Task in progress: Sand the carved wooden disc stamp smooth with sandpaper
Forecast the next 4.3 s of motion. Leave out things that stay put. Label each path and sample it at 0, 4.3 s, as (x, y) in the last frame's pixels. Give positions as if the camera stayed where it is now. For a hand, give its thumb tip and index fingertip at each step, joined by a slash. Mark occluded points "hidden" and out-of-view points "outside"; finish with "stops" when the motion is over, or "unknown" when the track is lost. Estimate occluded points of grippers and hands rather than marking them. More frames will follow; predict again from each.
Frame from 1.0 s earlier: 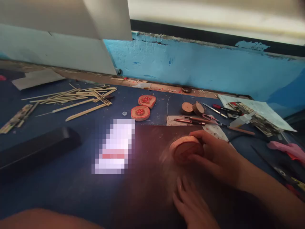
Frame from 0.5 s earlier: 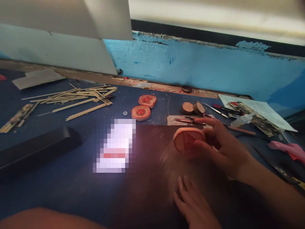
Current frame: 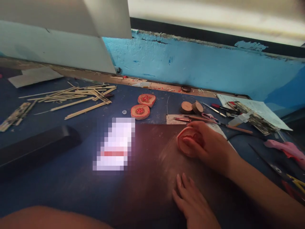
wooden disc stamp with red carving: (190, 142) (179, 147)
right hand: (187, 137)/(188, 127) (177, 147)/(176, 131)

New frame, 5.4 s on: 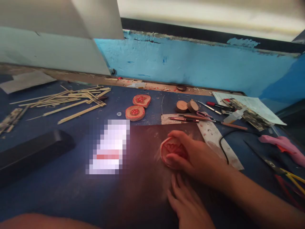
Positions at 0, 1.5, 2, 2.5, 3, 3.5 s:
wooden disc stamp with red carving: (173, 153) (176, 144) (176, 152) (176, 151) (188, 131) (188, 134)
left hand: (198, 199)/(190, 180) (192, 208)/(187, 184) (202, 203)/(190, 185) (201, 200)/(187, 182) stops
right hand: (174, 148)/(172, 132) (174, 161)/(174, 128) (174, 171)/(172, 132) (174, 157)/(173, 133) (181, 139)/(184, 118) (182, 140)/(183, 119)

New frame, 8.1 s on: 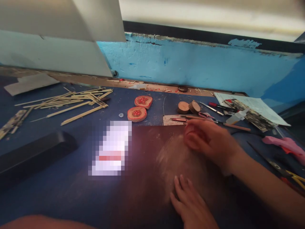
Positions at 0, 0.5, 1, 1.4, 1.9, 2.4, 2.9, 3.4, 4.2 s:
wooden disc stamp with red carving: (195, 137) (182, 158) (190, 148) (192, 145) (199, 136) (184, 152) (191, 136) (188, 142) (191, 139)
right hand: (189, 136)/(184, 125) (183, 146)/(176, 136) (186, 143)/(181, 132) (187, 142)/(182, 131) (191, 135)/(187, 125) (181, 158)/(179, 134) (188, 146)/(185, 123) (186, 154)/(179, 131) (187, 151)/(180, 130)

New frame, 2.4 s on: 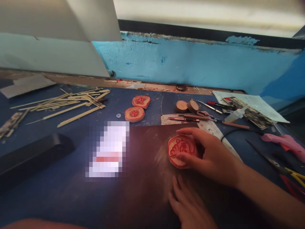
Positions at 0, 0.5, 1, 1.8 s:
wooden disc stamp with red carving: (182, 151) (189, 135) (186, 141) (189, 138)
right hand: (179, 157)/(177, 134) (186, 145)/(182, 122) (184, 153)/(177, 131) (185, 150)/(178, 130)

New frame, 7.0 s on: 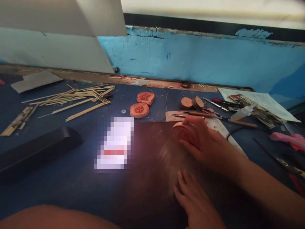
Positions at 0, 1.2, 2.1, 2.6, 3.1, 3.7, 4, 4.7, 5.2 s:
wooden disc stamp with red carving: (186, 135) (191, 130) (198, 124) (188, 138) (195, 128) (176, 151) (183, 139) (194, 126) (197, 127)
right hand: (186, 139)/(184, 122) (187, 137)/(186, 118) (190, 132)/(192, 114) (185, 139)/(183, 124) (189, 134)/(190, 116) (178, 150)/(171, 134) (185, 143)/(179, 126) (190, 134)/(186, 116) (193, 132)/(191, 114)

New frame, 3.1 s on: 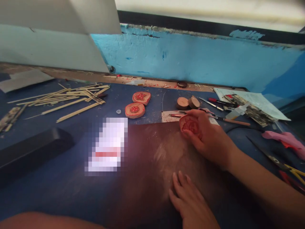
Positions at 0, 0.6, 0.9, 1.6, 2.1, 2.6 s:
wooden disc stamp with red carving: (191, 128) (172, 152) (179, 139) (190, 126) (192, 128) (189, 132)
right hand: (185, 134)/(186, 117) (174, 151)/(167, 134) (181, 143)/(175, 127) (186, 134)/(182, 117) (189, 132)/(187, 115) (186, 137)/(182, 121)

